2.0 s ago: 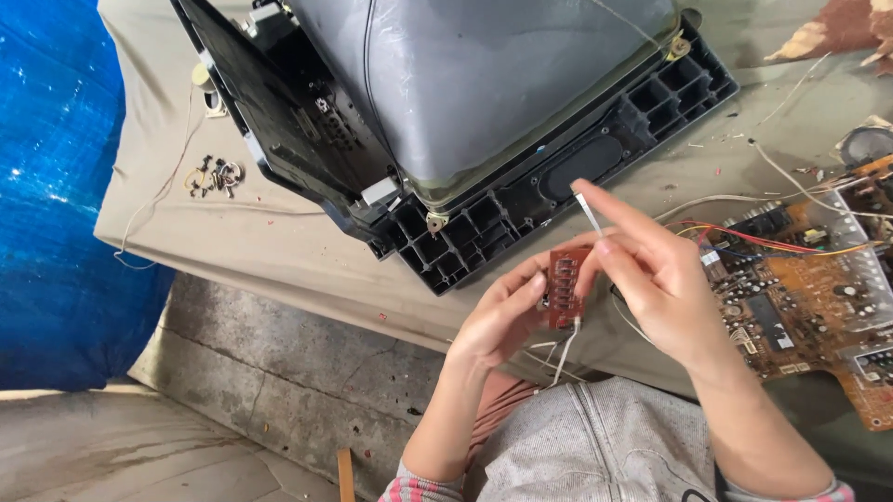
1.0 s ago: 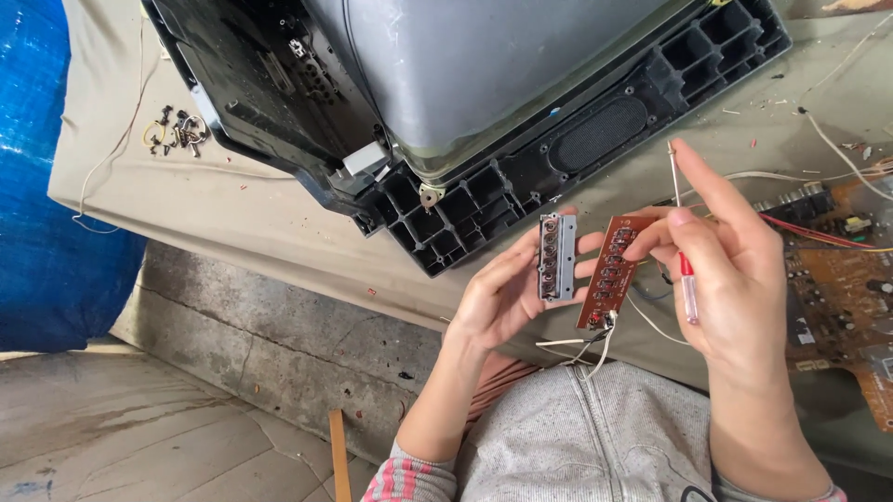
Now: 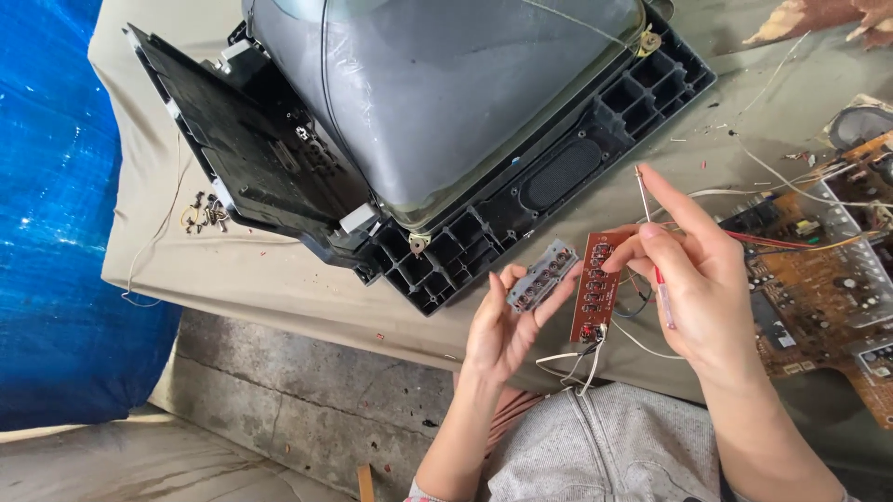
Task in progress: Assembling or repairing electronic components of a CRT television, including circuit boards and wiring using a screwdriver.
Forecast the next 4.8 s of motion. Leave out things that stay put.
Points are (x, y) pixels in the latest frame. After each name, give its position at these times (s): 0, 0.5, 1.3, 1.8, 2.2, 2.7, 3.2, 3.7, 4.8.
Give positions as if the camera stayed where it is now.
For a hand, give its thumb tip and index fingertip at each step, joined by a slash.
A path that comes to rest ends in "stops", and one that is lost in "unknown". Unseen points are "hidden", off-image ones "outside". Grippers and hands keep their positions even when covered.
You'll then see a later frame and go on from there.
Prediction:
narrow brown circuit board: (597, 286) (600, 285) (597, 288) (503, 352) (504, 422) (468, 442) (510, 418) (588, 413) (591, 387)
grey plastic button strip: (543, 275) (551, 281) (546, 284) (531, 368) (518, 436) (514, 430) (506, 420) (570, 397) (572, 382)
screwdriver with red and clear handle: (659, 271) (659, 268) (653, 271) (515, 355) (409, 419) (479, 386) (595, 331) hidden hidden
left hand: (493, 274)/(524, 278) (533, 288)/(557, 258) (527, 288)/(547, 254) (484, 291)/(531, 323) (519, 287)/(555, 301) (560, 322)/(585, 316) (498, 408)/(525, 342) (561, 389)/(598, 333) (568, 382)/(620, 362)
right hand: (645, 230)/(644, 169) (647, 225)/(647, 167) (638, 228)/(637, 172) (440, 320)/(367, 304) (413, 422)/(427, 442) (450, 430)/(391, 451) (592, 345)/(611, 288) (685, 316)/(736, 300) (667, 284)/(672, 253)

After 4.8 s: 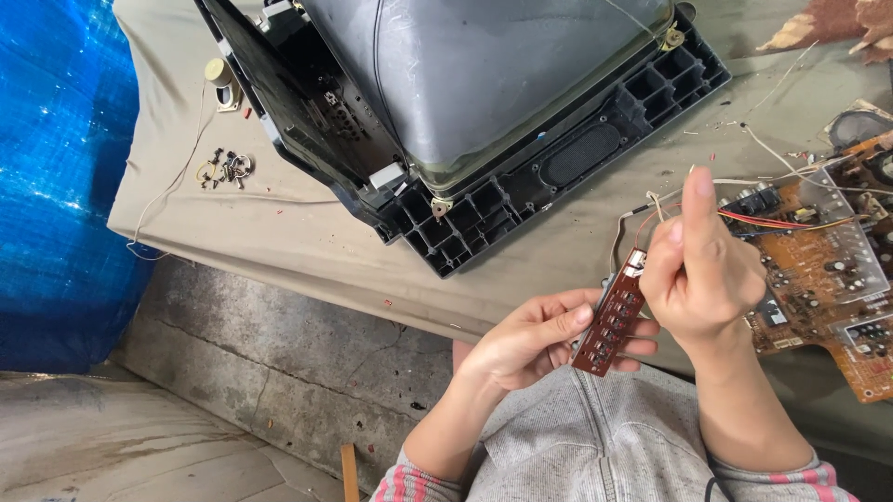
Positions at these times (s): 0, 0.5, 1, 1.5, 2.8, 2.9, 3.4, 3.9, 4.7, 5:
narrow brown circuit board: (613, 317) (614, 317) (611, 317) (607, 328) (610, 329) (609, 325) (579, 293) (580, 295) (598, 287) (600, 286)
grey plastic button strip: (592, 318) (593, 316) (591, 314) (589, 320) (591, 321) (588, 321) (576, 309) (564, 298) (583, 296) (586, 294)
left hand: (591, 314)/(636, 305) (590, 325)/(642, 310) (588, 328)/(639, 313) (591, 343)/(636, 317) (591, 341)/(635, 322) (592, 343)/(636, 309) (557, 307)/(596, 289) (563, 310)/(599, 289) (581, 309)/(609, 293) (585, 308)/(613, 289)
right hand: (692, 220)/(702, 185) (690, 211)/(706, 175) (695, 211)/(709, 171) (696, 220)/(714, 166) (701, 233)/(734, 191) (703, 222)/(737, 170) (809, 280)/(791, 214) (627, 373)/(569, 340) (643, 346)/(593, 337) (646, 360)/(597, 340)

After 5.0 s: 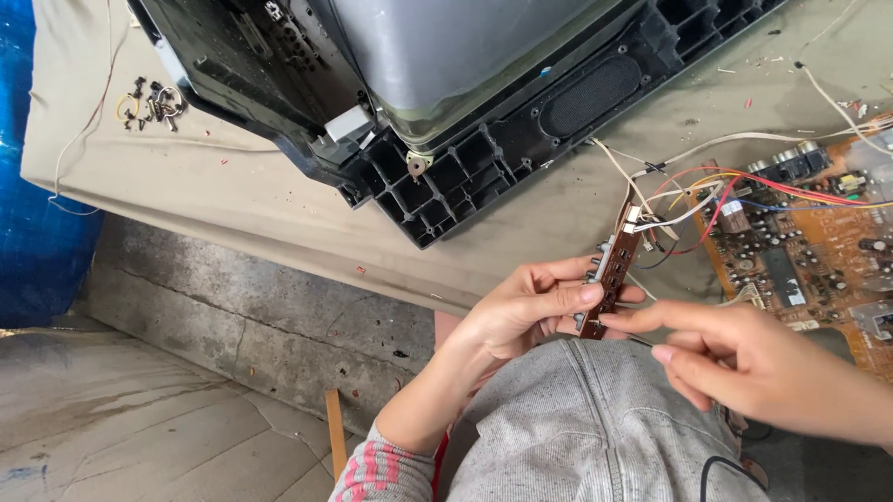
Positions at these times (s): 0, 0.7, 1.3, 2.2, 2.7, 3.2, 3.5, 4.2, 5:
narrow brown circuit board: (614, 269) (621, 267) (612, 256) (612, 256) (603, 258) (594, 263) (586, 261) (565, 260) (571, 266)
grey plastic button strip: (596, 279) (607, 276) (595, 264) (598, 264) (589, 266) (580, 271) (571, 270) (550, 272) (555, 276)
screwdriver with red and clear handle: hidden (627, 337) (629, 320) (735, 330) (654, 328) (733, 347) (685, 339) (714, 334) (722, 336)
small metal screw: hidden (606, 325) (605, 313) (609, 313) (603, 315) (598, 320) (591, 319) (578, 313) (582, 320)
left hand: (596, 299)/(627, 270) (609, 298)/(638, 267) (601, 286)/(623, 256) (604, 288)/(620, 250) (599, 292)/(612, 252) (590, 298)/(605, 253) (581, 296)/(601, 257) (563, 301)/(581, 249) (567, 304)/(588, 258)
right hand: (660, 356)/(603, 329) (667, 377)/(650, 348) (701, 343)/(644, 309) (716, 336)/(665, 296) (693, 370)/(666, 315) (712, 354)/(691, 326) (702, 374)/(691, 319) (770, 353)/(735, 317) (784, 362)/(735, 311)

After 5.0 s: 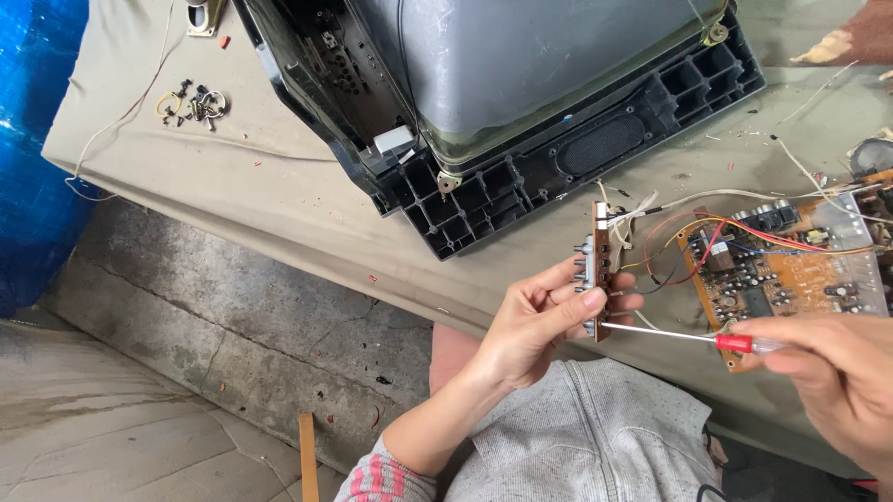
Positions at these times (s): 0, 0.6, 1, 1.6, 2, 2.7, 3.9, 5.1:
narrow brown circuit board: (601, 271) (607, 268) (616, 273) (593, 266) (575, 258) (617, 284) (616, 341) (496, 285)
grey plastic button strip: (586, 279) (588, 270) (598, 277) (580, 273) (561, 265) (602, 292) (574, 359) hidden
screwdriver with red and clear handle: (728, 342) (723, 314) (730, 299) (720, 328) (712, 351) (679, 374) (823, 436) (85, 139)
small metal screw: (603, 325) (601, 310) (613, 314) hidden hidden (620, 345) (708, 395) hidden
left hand: (598, 302)/(615, 267) (595, 282)/(627, 274) (605, 286)/(640, 277) (584, 275)/(614, 271) (567, 279)/(601, 256) (613, 312)/(637, 275) (577, 366)/(653, 326) (483, 308)/(509, 277)
right hand: (784, 361)/(738, 322) (765, 323)/(768, 299) (798, 287)/(753, 255) unknown

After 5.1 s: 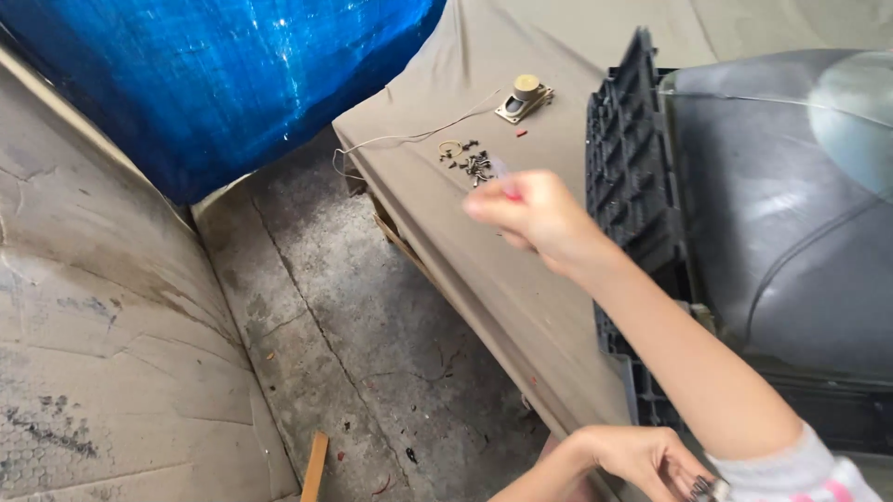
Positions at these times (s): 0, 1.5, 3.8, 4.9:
narrow brown circuit board: (692, 488) (550, 422) hidden hidden
screwdriver with red and clear handle: (511, 190) (457, 125) (505, 142) (514, 128)
left hand: outside/(708, 488) (535, 438)/(573, 415) unknown
right hand: (472, 210)/(471, 219) (436, 117)/(449, 124) (486, 150)/(481, 142) (490, 114)/(492, 117)

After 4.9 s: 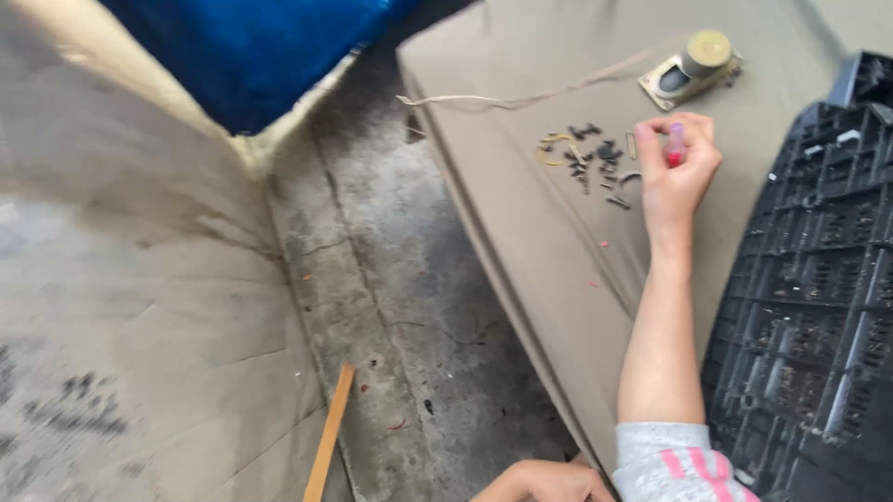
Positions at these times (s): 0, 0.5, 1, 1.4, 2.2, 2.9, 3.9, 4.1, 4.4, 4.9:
screwdriver with red and clear handle: (674, 156) (622, 252) outside outside outside outside outside outside outside outside
right hand: (643, 123)/(644, 127) (567, 213)/(574, 222) outside outside outside outside outside outside outside outside

